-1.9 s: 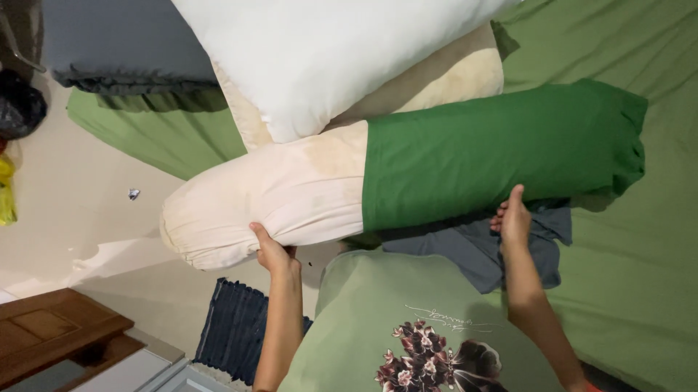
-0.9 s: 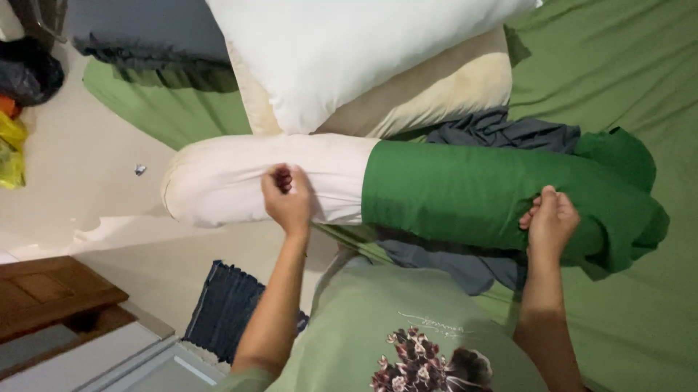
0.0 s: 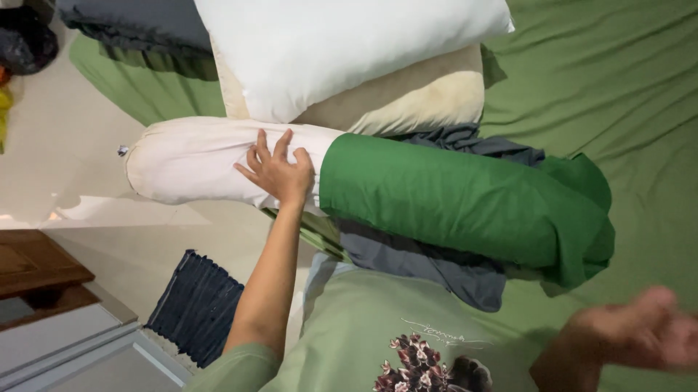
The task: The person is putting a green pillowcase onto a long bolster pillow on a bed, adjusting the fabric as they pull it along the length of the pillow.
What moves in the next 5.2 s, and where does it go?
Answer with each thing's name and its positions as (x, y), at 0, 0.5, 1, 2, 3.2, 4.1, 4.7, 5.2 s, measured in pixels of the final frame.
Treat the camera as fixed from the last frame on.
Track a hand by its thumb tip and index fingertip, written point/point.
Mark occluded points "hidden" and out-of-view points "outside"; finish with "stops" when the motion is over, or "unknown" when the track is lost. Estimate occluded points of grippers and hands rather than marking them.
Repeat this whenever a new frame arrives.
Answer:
long cream bolster pillow: (314, 163) (319, 154) (316, 157) (322, 164) (328, 171) (336, 156) (353, 185) (350, 188)
green bolster pillowcase: (469, 205) (469, 205) (469, 205) (473, 205) (482, 200) (489, 183) (502, 201) (500, 208)
left hand: (297, 155)/(290, 133) (299, 144)/(292, 133) (300, 149)/(291, 138) (301, 152)/(297, 152) (297, 154)/(294, 150) (304, 180)/(311, 163) (335, 173)/(325, 146) (265, 190)/(282, 215)

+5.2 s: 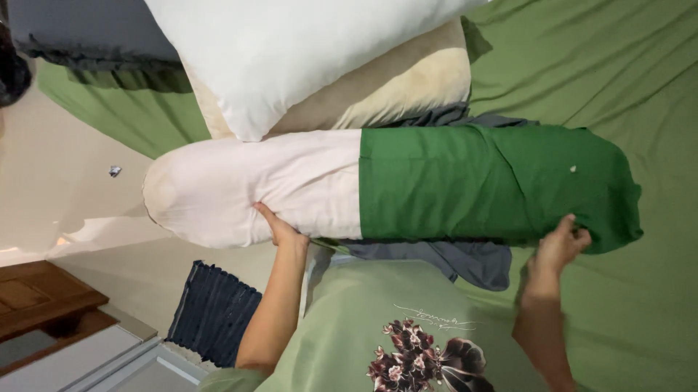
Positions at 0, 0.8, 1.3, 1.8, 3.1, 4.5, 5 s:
long cream bolster pillow: (344, 185) (340, 193) (339, 195) (336, 219) (353, 207) (360, 226) (360, 224)
green bolster pillowcase: (499, 185) (502, 193) (502, 197) (507, 213) (515, 202) (532, 226) (525, 215)
left hand: (257, 200)/(279, 221) (244, 211)/(253, 241) (266, 154)/(253, 153) (218, 182)/(224, 213) (319, 188)/(313, 179) (230, 215)/(203, 218) (176, 213)/(174, 230)
right hand: (577, 222)/(576, 227) (614, 223)/(620, 226) (547, 156)/(553, 151) (647, 188)/(627, 223) (505, 190)/(512, 194) (617, 240)/(647, 247) (650, 214)/(646, 228)

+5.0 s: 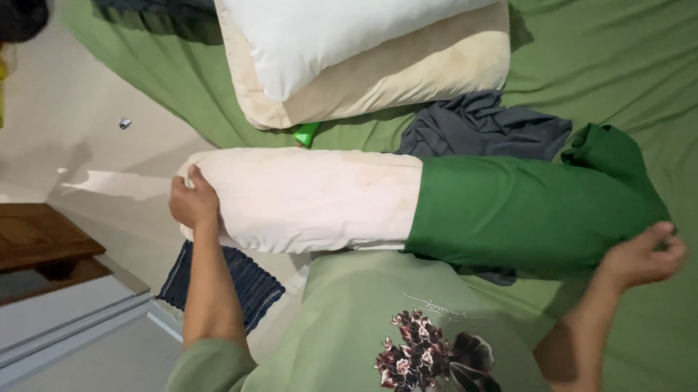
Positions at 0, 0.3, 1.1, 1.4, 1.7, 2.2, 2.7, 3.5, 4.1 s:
long cream bolster pillow: (376, 201) (352, 196) (381, 197) (384, 196) (384, 200) (390, 198) (383, 199) (374, 167) (390, 151)
green bolster pillowcase: (540, 216) (540, 216) (542, 218) (558, 214) (543, 218) (548, 222) (547, 219) (549, 199) (555, 189)
left hand: (190, 166)/(186, 184) (115, 148)/(130, 178) (248, 127)/(243, 116) (382, 130)/(368, 123) (377, 146)/(361, 152) (342, 159)/(333, 150) (283, 226)/(296, 244) (318, 143)/(325, 149) (384, 164)/(383, 143)

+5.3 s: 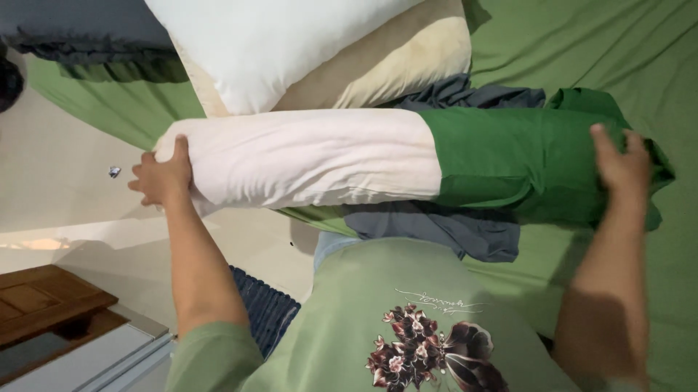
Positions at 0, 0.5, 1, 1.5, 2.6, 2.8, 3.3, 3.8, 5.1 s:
long cream bolster pillow: (371, 156) (347, 185) (380, 197) (378, 191) (384, 193) (382, 192) (367, 170) (362, 167) (355, 189)
green bolster pillowcase: (551, 161) (553, 174) (549, 199) (552, 192) (555, 195) (556, 190) (563, 169) (551, 170) (539, 184)
left hand: (180, 138)/(154, 157) (96, 190)/(94, 203) (198, 232)/(197, 244) (269, 133)/(260, 128) (253, 217)/(224, 216) (252, 237)/(275, 241) (213, 208)/(229, 201) (228, 131)/(211, 126) (223, 176)/(238, 185)
right hand: (606, 131)/(637, 132) (661, 184)/(650, 197) (619, 246)/(608, 255) (590, 171)/(603, 165) (535, 261)/(515, 266) (528, 241)/(517, 245) (598, 213)/(587, 220) (549, 147)/(548, 159) (635, 165)/(622, 177)

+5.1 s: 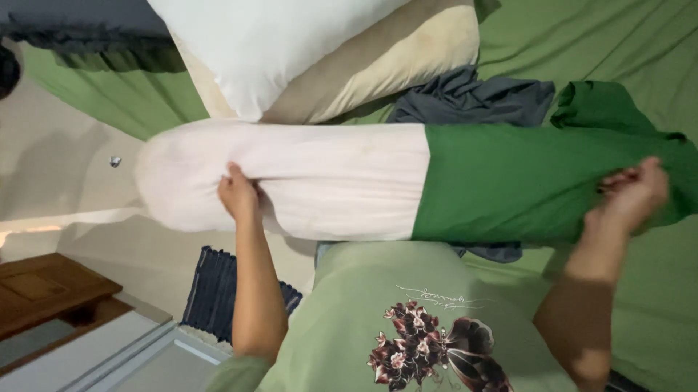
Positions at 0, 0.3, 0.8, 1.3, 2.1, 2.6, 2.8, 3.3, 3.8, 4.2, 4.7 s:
long cream bolster pillow: (360, 182) (365, 187) (356, 169) (344, 153) (350, 185) (358, 188) (362, 175) (375, 182) (388, 180) (387, 189) (376, 202)
green bolster pillowcase: (551, 180) (552, 185) (550, 166) (565, 160) (556, 190) (557, 188) (555, 148) (548, 138) (534, 144) (534, 155) (552, 173)
left hand: (224, 166)/(241, 175) (240, 191)/(238, 193) (263, 211)/(283, 217) (226, 177)/(243, 191) (287, 121)/(287, 118) (316, 134)/(312, 152) (280, 142)/(285, 170) (330, 206)/(318, 216) (376, 148)/(366, 133) (371, 170)/(364, 149) (259, 191)/(261, 207)
right hand: (655, 163)/(640, 175) (636, 201)/(634, 200) (585, 219)/(569, 238) outside/(676, 178) (543, 146)/(557, 152) (629, 152)/(627, 168) (673, 139)/(681, 140) (624, 149)/(637, 154) (553, 62)/(577, 36) (534, 110)/(545, 113) (574, 145)/(579, 158)

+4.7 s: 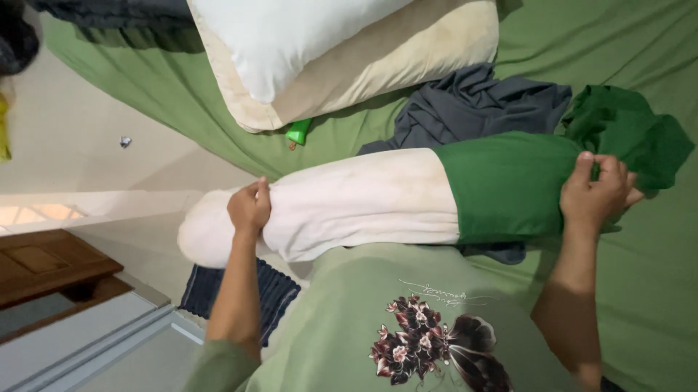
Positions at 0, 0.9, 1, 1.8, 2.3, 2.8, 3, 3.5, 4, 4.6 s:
long cream bolster pillow: (382, 198) (384, 183) (386, 184) (384, 185) (382, 188) (384, 188) (385, 186) (387, 185) (390, 186) (382, 186)
green bolster pillowcase: (562, 177) (579, 192) (581, 189) (586, 188) (575, 202) (576, 202) (576, 197) (584, 190) (573, 190) (577, 195)
left hand: (266, 181)/(267, 197) (283, 190)/(273, 204) (287, 178)/(281, 194) (351, 135)/(339, 127) (348, 139)/(336, 130) (247, 196)/(213, 210) (244, 205)/(269, 215) (235, 210)/(246, 219) (198, 119)/(149, 124) (313, 123)/(297, 131)
right hand: (585, 152)/(589, 165) (613, 220)/(599, 235) (628, 222)/(632, 229) (570, 156)/(573, 150) (611, 217)/(610, 231) (574, 282)/(563, 271) (597, 259)/(580, 235) (654, 247)/(638, 240) (673, 148)/(687, 141) (573, 152)/(581, 158)

